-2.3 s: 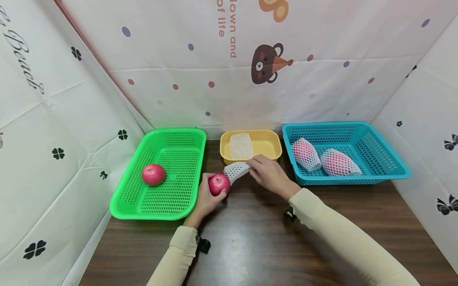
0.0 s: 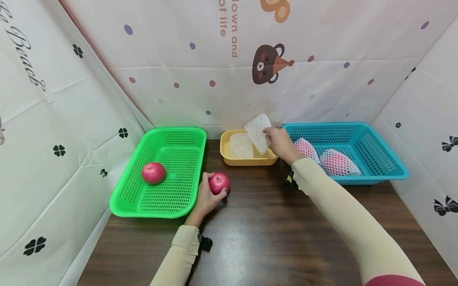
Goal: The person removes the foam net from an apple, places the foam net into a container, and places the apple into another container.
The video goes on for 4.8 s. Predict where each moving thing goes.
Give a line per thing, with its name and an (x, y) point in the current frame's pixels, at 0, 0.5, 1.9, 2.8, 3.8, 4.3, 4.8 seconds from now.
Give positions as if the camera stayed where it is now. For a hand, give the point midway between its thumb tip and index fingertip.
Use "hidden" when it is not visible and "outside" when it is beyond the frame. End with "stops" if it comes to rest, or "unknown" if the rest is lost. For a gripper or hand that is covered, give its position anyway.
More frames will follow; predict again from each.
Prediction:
white foam net: (258, 132) (260, 137) (257, 142) (261, 138) (267, 141) stops
right hand: (266, 133) (267, 136) (259, 151) (253, 147) (254, 148) (252, 146) (249, 146)

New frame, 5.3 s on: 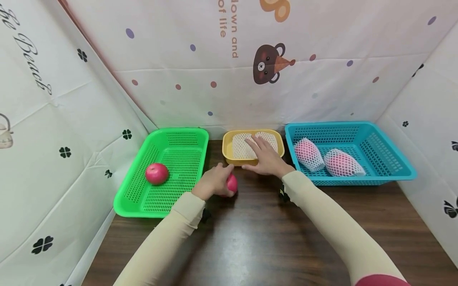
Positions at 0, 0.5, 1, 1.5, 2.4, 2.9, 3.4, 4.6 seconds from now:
red apple: (230, 184) (226, 174) (217, 164) (200, 156) (180, 150) (174, 149) stops
left hand: (234, 183) (230, 176) (220, 166) (203, 157) (181, 150) (175, 150) (172, 151) (171, 152)
right hand: (246, 153) (245, 160) (234, 162) (221, 165) (202, 172) (196, 176) (193, 178) (194, 180)

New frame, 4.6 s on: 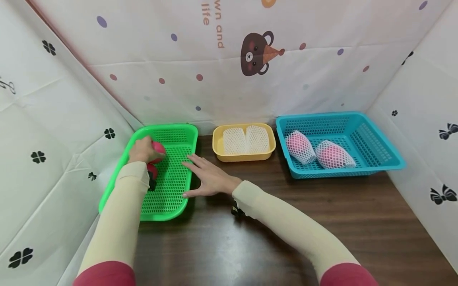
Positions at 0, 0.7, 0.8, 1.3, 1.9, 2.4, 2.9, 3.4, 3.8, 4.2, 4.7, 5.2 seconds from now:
left hand: (157, 151) (160, 156) (160, 156) (159, 157) (159, 150) (157, 146) (159, 138) (169, 126) (183, 123) (196, 124) (209, 125) (227, 125)

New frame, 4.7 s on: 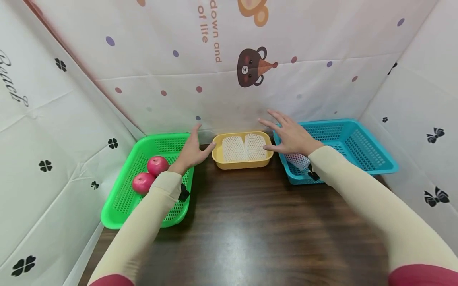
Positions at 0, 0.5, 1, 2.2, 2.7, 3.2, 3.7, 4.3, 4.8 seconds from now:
apple wrapped in foam net: (298, 160) (298, 160) (298, 160) (298, 160) (298, 160) (293, 150) stops
left hand: (208, 133) (226, 132) (242, 137) (277, 156) (284, 160) (289, 162) stops
right hand: (264, 134) (280, 132) (289, 134) unknown

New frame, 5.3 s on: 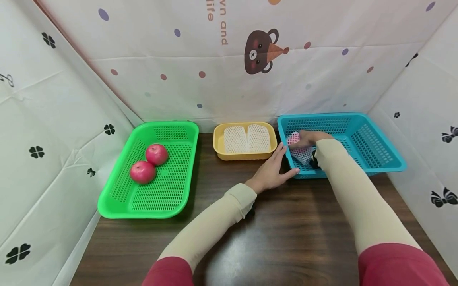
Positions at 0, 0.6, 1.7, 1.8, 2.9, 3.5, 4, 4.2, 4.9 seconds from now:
apple wrapped in foam net: (300, 147) (300, 147) (299, 146) (299, 146) (294, 131) (298, 125) (298, 123) (297, 122) (291, 123)
right hand: (297, 139) (297, 139) (296, 139) (296, 139) (295, 128) (299, 124) (300, 121) (300, 121) (293, 122)

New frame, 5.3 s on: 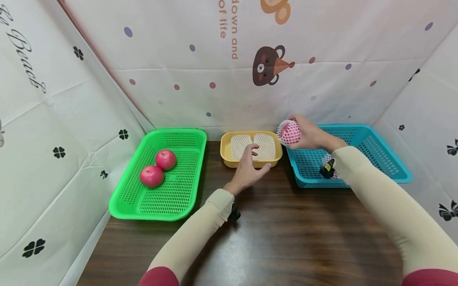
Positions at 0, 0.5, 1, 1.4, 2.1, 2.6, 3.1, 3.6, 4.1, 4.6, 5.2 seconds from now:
apple wrapped in foam net: (289, 133) (283, 136) (275, 141) (268, 146) (258, 151) (251, 156) (245, 162) (243, 169) (240, 175) stops
left hand: (266, 155) (258, 156) (251, 157) (245, 158) (238, 159) (232, 159) (228, 159) (226, 161) stops
right hand: (291, 132) (283, 135) (275, 142) (268, 146) (258, 151) (251, 156) (246, 163) (243, 170) (241, 177) stops

